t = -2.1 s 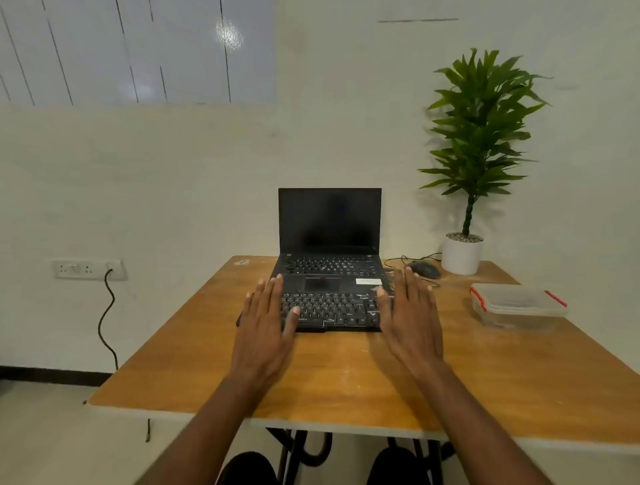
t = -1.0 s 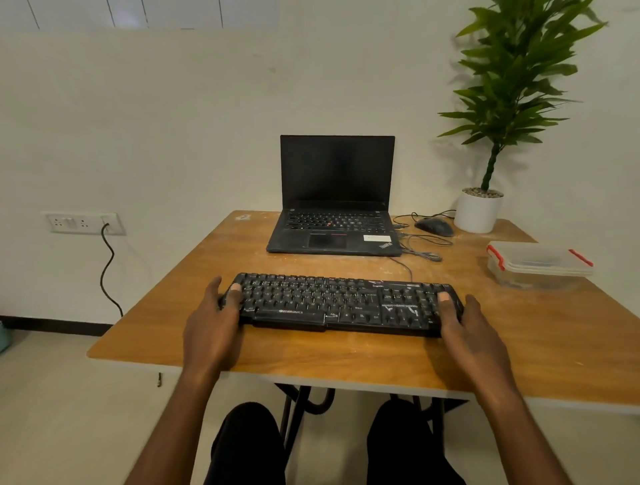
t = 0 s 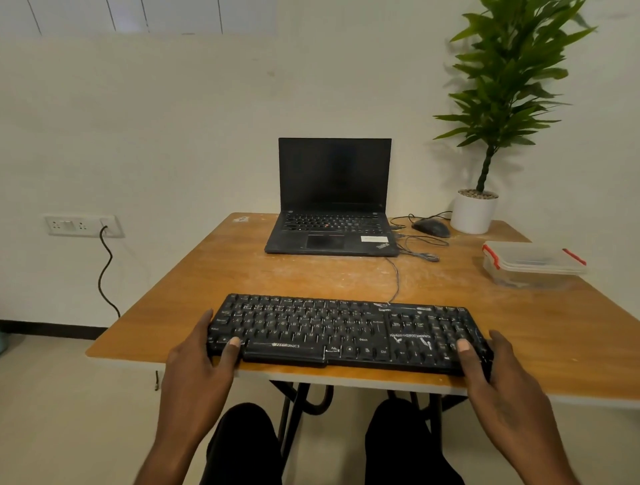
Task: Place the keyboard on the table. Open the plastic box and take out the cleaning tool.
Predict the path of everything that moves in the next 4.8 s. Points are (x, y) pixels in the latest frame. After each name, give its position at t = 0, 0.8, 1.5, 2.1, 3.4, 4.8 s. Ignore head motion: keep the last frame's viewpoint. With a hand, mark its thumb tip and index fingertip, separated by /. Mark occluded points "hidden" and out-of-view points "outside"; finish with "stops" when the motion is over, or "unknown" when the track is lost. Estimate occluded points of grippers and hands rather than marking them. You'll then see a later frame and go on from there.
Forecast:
clear plastic box with red latches: (532, 271) (532, 271) (536, 272) (543, 290) (593, 357) (591, 358)
clear plastic lid: (533, 256) (533, 256) (538, 252) (551, 265) (625, 326) outside
left hand: (233, 337)/(209, 307) (352, 274)/(318, 242) (516, 262)/(495, 239) (516, 267)/(515, 270) (549, 314)/(541, 302) (535, 313)/(531, 308)
right hand: (464, 338)/(490, 323) (473, 300)/(489, 280) (581, 245)/(593, 248) (602, 259)/(586, 271) outside outside

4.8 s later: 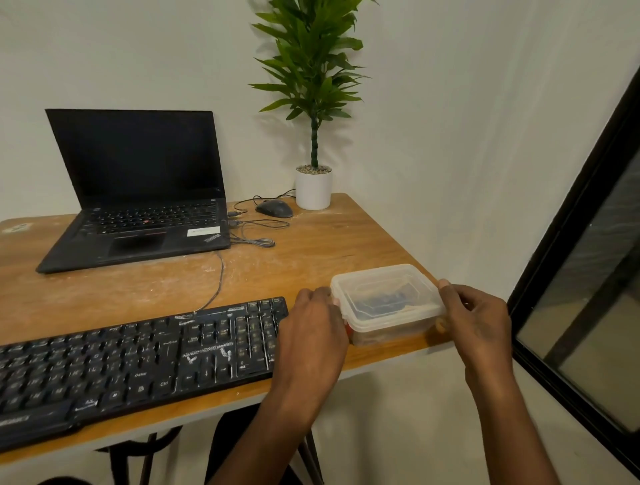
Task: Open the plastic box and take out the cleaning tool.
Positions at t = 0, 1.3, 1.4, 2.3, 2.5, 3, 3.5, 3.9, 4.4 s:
clear plastic box with red latches: (391, 318) (387, 312) (387, 312) (387, 312) (383, 311) (375, 297) stops
clear plastic lid: (387, 295) (350, 238) (348, 244) (351, 256) stops
black cleaning brush tool: hidden (374, 295) (374, 295) (374, 295) (374, 295) (374, 295) (368, 287) (370, 285) (376, 237)
left hand: (329, 294)/(332, 287) (322, 241)/(318, 250) (321, 248)/(314, 251) (333, 283)/(320, 264) (331, 289)/(333, 278) (338, 276)/(324, 250) (367, 298)/(358, 280) (369, 295)/(360, 282) (380, 260)/(375, 222)
right hand: (447, 281)/(434, 290) (390, 236)/(395, 248) (385, 247)/(391, 250) (427, 272)/(429, 265) (417, 279)/(410, 272) (413, 258)/(422, 248) (389, 267)/(401, 275) (389, 267)/(397, 279) (405, 241)/(405, 225)

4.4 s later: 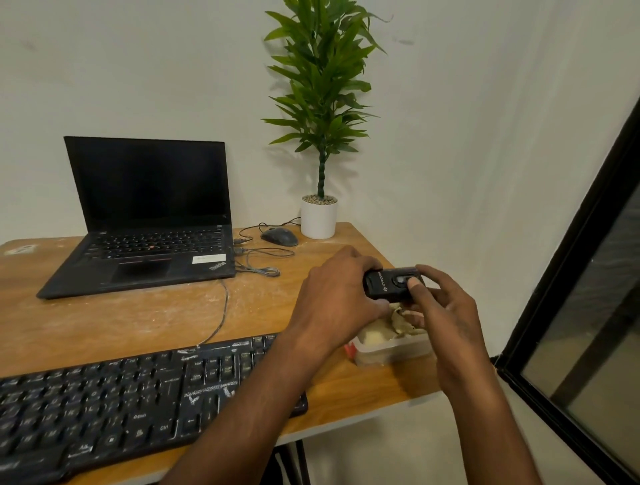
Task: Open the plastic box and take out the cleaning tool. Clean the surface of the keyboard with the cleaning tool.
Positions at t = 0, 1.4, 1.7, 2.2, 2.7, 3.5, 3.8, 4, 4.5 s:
black external keyboard: (105, 400) (105, 400) (105, 400) (105, 400) (105, 400) (105, 400) (105, 400) (105, 400) (136, 407)
black cleaning brush tool: (393, 284) (116, 371) (77, 379) (77, 366) (78, 365) (19, 370) outside outside outside
left hand: (389, 299)/(383, 259) (189, 326)/(190, 313) (175, 324)/(179, 311) (177, 344)/(178, 324) (180, 342)/(181, 325) (143, 347)/(146, 326) (117, 352)/(120, 327) (58, 354)/(63, 322) outside
right hand: (414, 279)/(414, 263) (228, 323)/(231, 313) (205, 336)/(225, 314) (196, 325)/(217, 299) (180, 337)/(185, 324) (141, 343)/(140, 338) (113, 348)/(118, 340) (65, 350)/(69, 341) outside

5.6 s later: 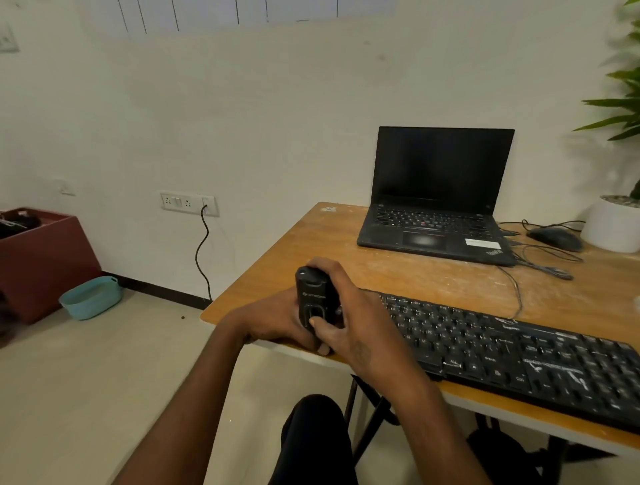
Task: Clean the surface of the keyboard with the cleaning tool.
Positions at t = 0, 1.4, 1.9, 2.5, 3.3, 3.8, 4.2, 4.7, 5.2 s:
black cleaning brush tool: (316, 298) (367, 308) (373, 307) (360, 305) (317, 300) (326, 305) (384, 313) (388, 314) (396, 316)
left hand: (316, 350)/(332, 305) (325, 352)/(335, 266) (328, 352)/(335, 266) (330, 352)/(338, 267) (327, 350)/(342, 282) (327, 350)/(340, 273) (327, 352)/(334, 268) stops
right hand: (312, 317)/(308, 259) (357, 322)/(361, 262) (364, 326)/(365, 264) (349, 322)/(351, 263) (314, 319)/(307, 261) (323, 322)/(318, 263) (374, 332)/(378, 272) (379, 335)/(381, 274) (388, 338)/(390, 278)

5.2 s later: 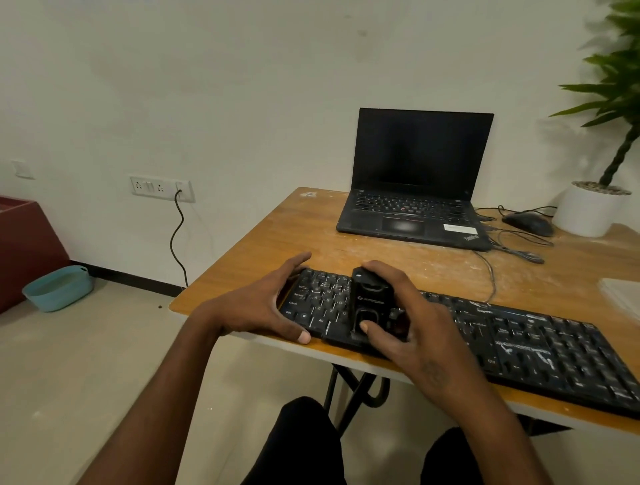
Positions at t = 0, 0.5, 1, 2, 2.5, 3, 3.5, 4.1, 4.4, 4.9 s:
black cleaning brush tool: (371, 303) (406, 309) (398, 311) (363, 312) (414, 313) (411, 310) (428, 313) (449, 319) (484, 325) (491, 326)
right hand: (363, 325)/(365, 264) (396, 333)/(400, 269) (389, 335)/(391, 274) (358, 329)/(357, 267) (406, 333)/(410, 273) (402, 329)/(408, 268) (419, 334)/(427, 271) (434, 340)/(454, 276) (470, 346)/(492, 281) (478, 351)/(495, 289)

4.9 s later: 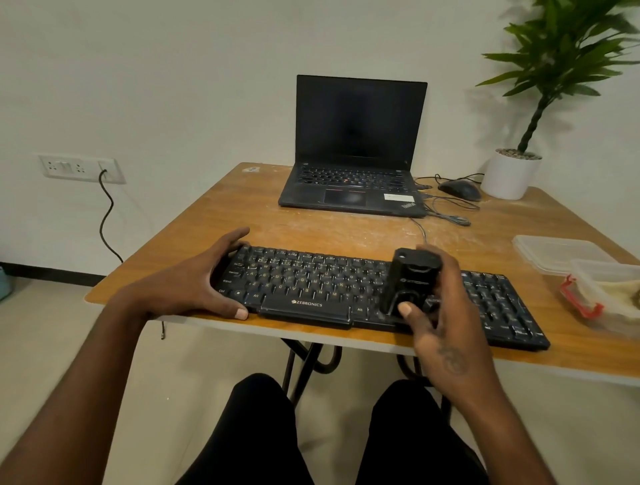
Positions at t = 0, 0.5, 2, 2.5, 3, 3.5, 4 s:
black cleaning brush tool: (412, 284) (430, 279) (371, 288) (427, 287) (371, 285) (297, 277) (275, 276)
right hand: (403, 308)/(414, 249) (420, 302)/(431, 259) (370, 310)/(374, 262) (413, 308)/(424, 270) (366, 307)/(370, 273) (301, 300)/(303, 259) (275, 303)/(281, 253)

